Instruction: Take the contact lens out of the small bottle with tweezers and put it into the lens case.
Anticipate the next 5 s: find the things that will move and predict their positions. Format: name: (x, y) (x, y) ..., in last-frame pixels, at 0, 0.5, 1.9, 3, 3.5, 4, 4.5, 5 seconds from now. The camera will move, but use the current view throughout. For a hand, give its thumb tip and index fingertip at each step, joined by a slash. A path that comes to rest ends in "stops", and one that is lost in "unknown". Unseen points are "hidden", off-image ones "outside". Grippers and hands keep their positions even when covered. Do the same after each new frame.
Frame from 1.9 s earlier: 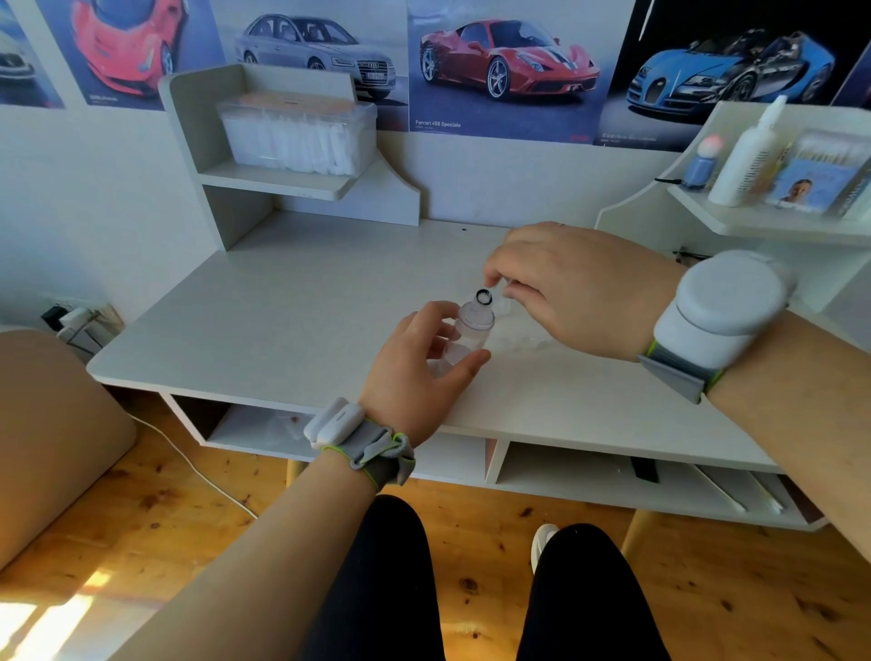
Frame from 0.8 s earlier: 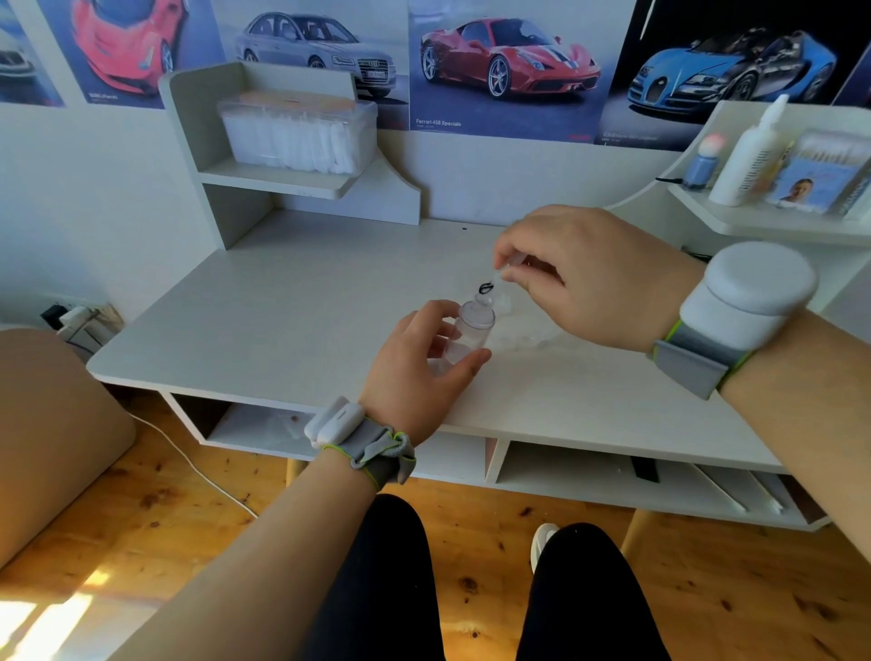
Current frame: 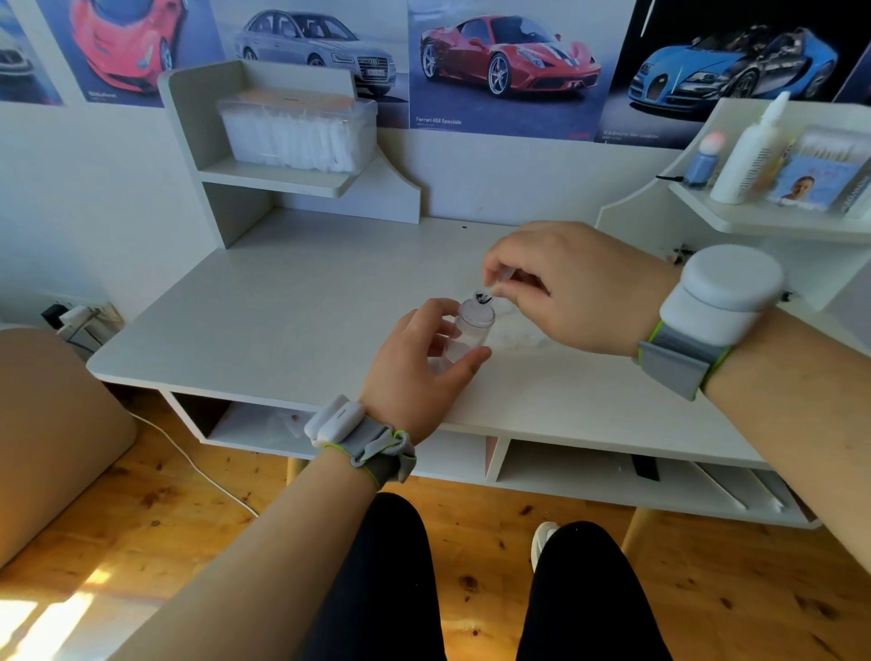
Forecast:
small clear bottle: (471, 327) (472, 327) (473, 327) (470, 326) (453, 320) stops
small translucent tweezers: (499, 282) (496, 286) (505, 280) (527, 249) (540, 283) (526, 308) (523, 318) (518, 328)
dark-rimmed contact lens: (483, 297) (482, 302) (485, 303) (500, 269) (518, 304) (509, 323) (508, 329) (505, 338)
dark-rimmed contact lens: hidden hidden hidden (483, 301) (456, 292) (447, 287) stops
left hand: (489, 348)/(470, 311) (490, 348)/(470, 313) (489, 348)/(469, 312) (487, 347)/(467, 311) (470, 335)/(452, 308) (459, 330)/(445, 302) stops
right hand: (491, 277)/(484, 277) (487, 282)/(482, 287) (497, 276)/(491, 283) (518, 246)/(512, 249) (532, 284)/(526, 287) (523, 304)/(516, 307) (523, 309)/(516, 311) (519, 318)/(513, 321)

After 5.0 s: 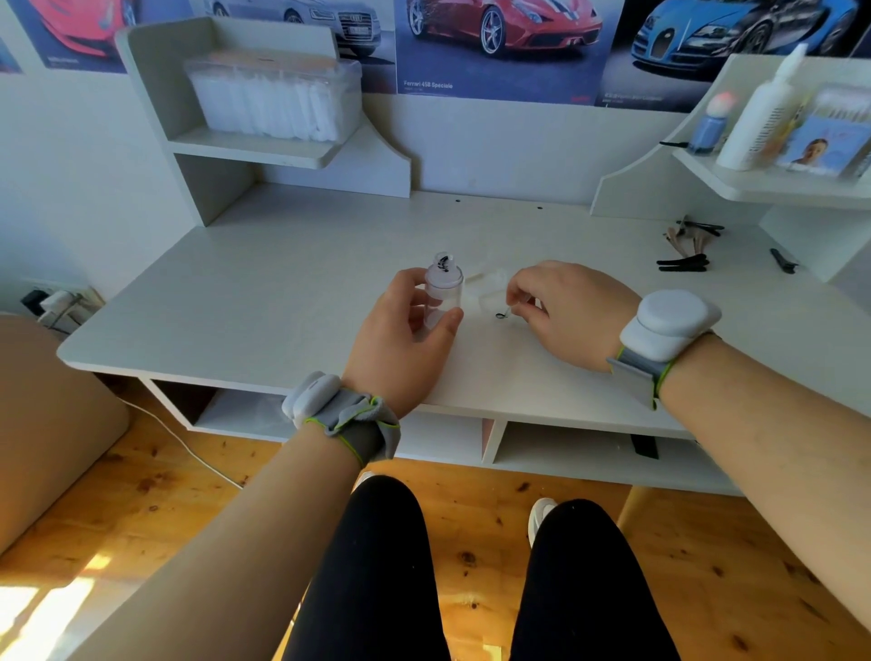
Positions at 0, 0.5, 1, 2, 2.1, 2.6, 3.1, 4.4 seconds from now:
small clear bottle: (442, 293) (443, 293) (443, 293) (447, 298) (450, 302) (454, 309) stops
small translucent tweezers: (514, 305) (514, 308) (513, 309) (491, 226) (483, 226) (482, 250) (482, 252) (471, 251)
dark-rimmed contact lens: (444, 262) (443, 261) (444, 261) (451, 268) (456, 272) stops
left hand: (456, 308)/(441, 278) (458, 308)/(440, 279) (457, 309)/(440, 279) (466, 311)/(442, 285) (475, 317)/(443, 290) (490, 324)/(444, 298) stops
right hand: (516, 294)/(509, 298) (514, 296)/(511, 298) (514, 298)/(507, 297) (488, 224)/(476, 221) (479, 226)/(470, 221) (476, 248)/(467, 245) (475, 248)/(467, 249) (463, 250)/(459, 258)

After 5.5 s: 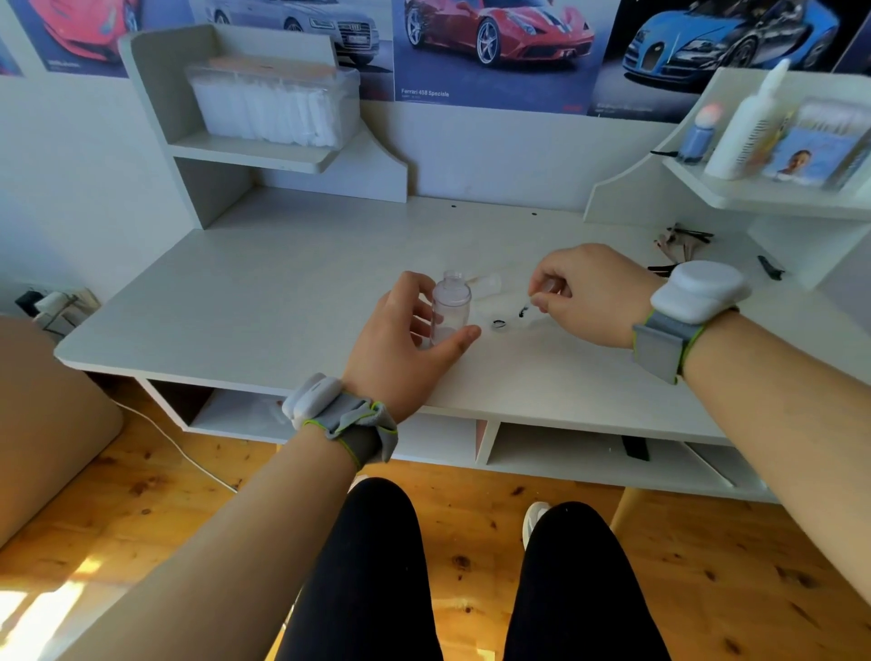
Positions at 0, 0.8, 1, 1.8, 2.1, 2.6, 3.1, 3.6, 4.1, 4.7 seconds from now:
small translucent tweezers: (542, 296) (538, 307) (538, 305) (541, 307) (541, 307) (538, 312) (547, 289) (517, 261) (498, 249) (488, 296)
left hand: (480, 325)/(442, 297) (477, 324)/(442, 297) (477, 325)/(442, 296) (479, 325)/(442, 297) (478, 325)/(443, 297) (478, 324)/(443, 297) (479, 324)/(442, 297) (474, 321)/(447, 280) (473, 322)/(450, 294) (477, 324)/(452, 295)
right hand: (536, 292)/(531, 294) (531, 300)/(528, 301) (533, 294)/(529, 296) (534, 301)/(530, 301) (539, 294)/(534, 294) (534, 301)/(531, 299) (544, 284)/(534, 281) (510, 259)/(499, 255) (491, 244)/(485, 239) (478, 310)/(464, 283)

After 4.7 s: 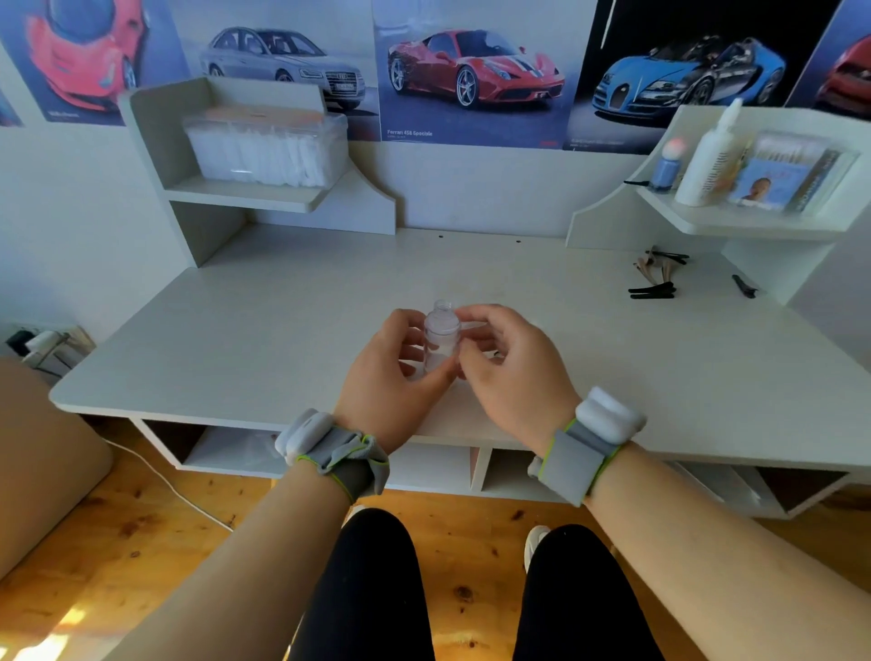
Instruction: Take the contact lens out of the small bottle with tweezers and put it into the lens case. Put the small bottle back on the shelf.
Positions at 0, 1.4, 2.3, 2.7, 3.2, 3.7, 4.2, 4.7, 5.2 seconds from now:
small clear bottle: (440, 338) (671, 273) (720, 273) (737, 276) (738, 276) (747, 262) stops
small translucent tweezers: (474, 326) (684, 268) (737, 270) (750, 273) (766, 276) (628, 279) (489, 281) (463, 305) (462, 308)
left hand: (464, 354)/(439, 327) (494, 395)/(463, 356) (497, 393)/(464, 362) (486, 382)/(464, 362) (506, 367)/(465, 349) (508, 363)/(468, 349) (499, 376)/(458, 319) (504, 373)/(452, 303) (506, 373)/(453, 306)
right hand: (464, 340)/(450, 314) (641, 264)/(656, 260) (697, 265)/(712, 268) (716, 265)/(726, 275) (722, 269)/(766, 265) (636, 237)/(635, 237) (485, 284)/(480, 280) (460, 304)/(454, 306) (466, 308)/(468, 309)

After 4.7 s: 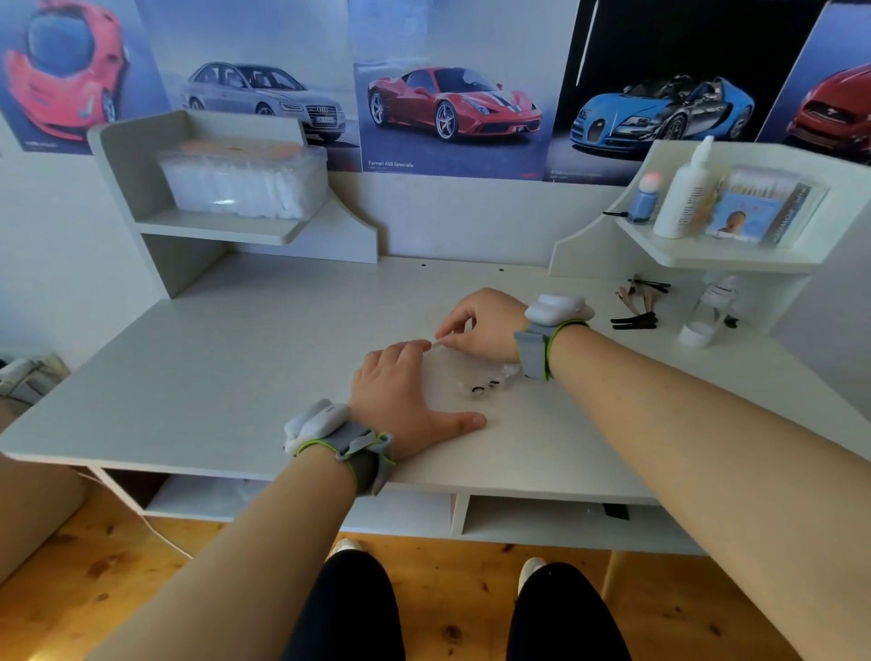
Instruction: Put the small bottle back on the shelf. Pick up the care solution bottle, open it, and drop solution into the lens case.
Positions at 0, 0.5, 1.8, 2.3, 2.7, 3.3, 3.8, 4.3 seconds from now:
white care solution bottle: (682, 199) (682, 199) (682, 199) (682, 199) (681, 197) (681, 194) (678, 194) (604, 241)
small white bottle cap: (704, 147) (704, 147) (704, 147) (704, 147) (703, 148) (702, 149) (697, 150) (612, 179)
left hand: (484, 412)/(431, 337) (486, 412)/(432, 339) (488, 409)/(452, 346) (490, 408)/(454, 346) (480, 389)/(453, 349) (467, 380)/(457, 374) (471, 386)/(457, 373) (475, 389)/(453, 366)
right hand: (440, 337)/(435, 338) (446, 341)/(449, 342) (463, 322)/(474, 312) (478, 307)/(477, 307) (647, 165)/(684, 111) (668, 183)/(720, 171) (670, 194)/(716, 199) (594, 232)/(615, 227)

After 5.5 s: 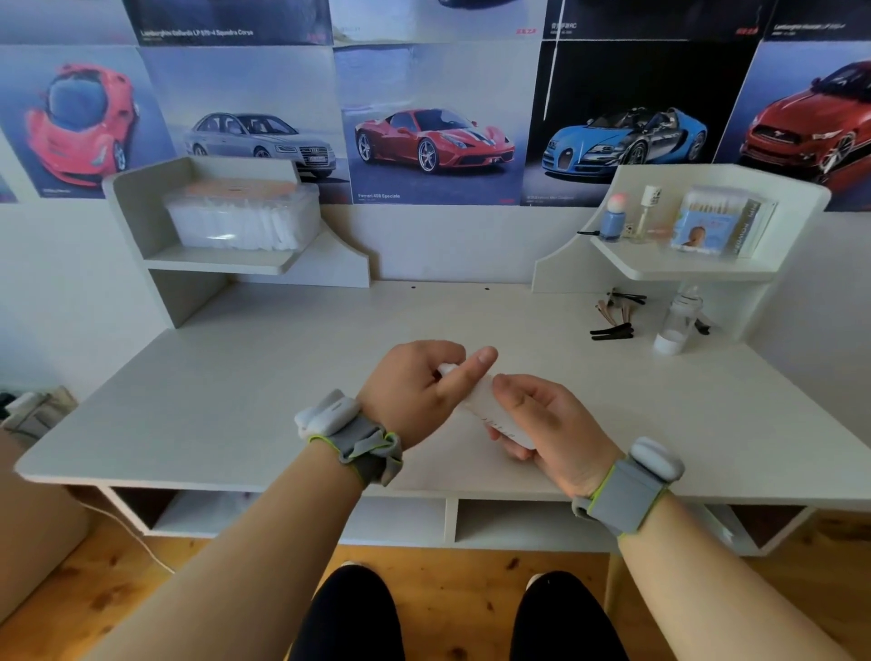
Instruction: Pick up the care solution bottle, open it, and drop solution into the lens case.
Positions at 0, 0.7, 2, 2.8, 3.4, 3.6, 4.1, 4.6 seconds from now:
white care solution bottle: (497, 409) (512, 391) (516, 386) (517, 391) (546, 350) (546, 337) (524, 332) (504, 346)
small white bottle cap: (446, 369) (478, 351) (478, 336) (405, 324) hidden hidden hidden hidden
left hand: (489, 347)/(447, 389) (486, 331)/(491, 316) (477, 351)/(488, 319) (421, 312)/(404, 345) (420, 360)/(421, 365) (463, 388)/(439, 379) (449, 390)/(440, 377) (444, 386)/(441, 380)
right hand: (494, 373)/(481, 412) (513, 365)/(493, 372) (516, 362)/(498, 368) (515, 364)/(501, 364) (547, 342)/(551, 344) (546, 332)/(559, 335) (533, 306)/(531, 329) (496, 309)/(512, 335)

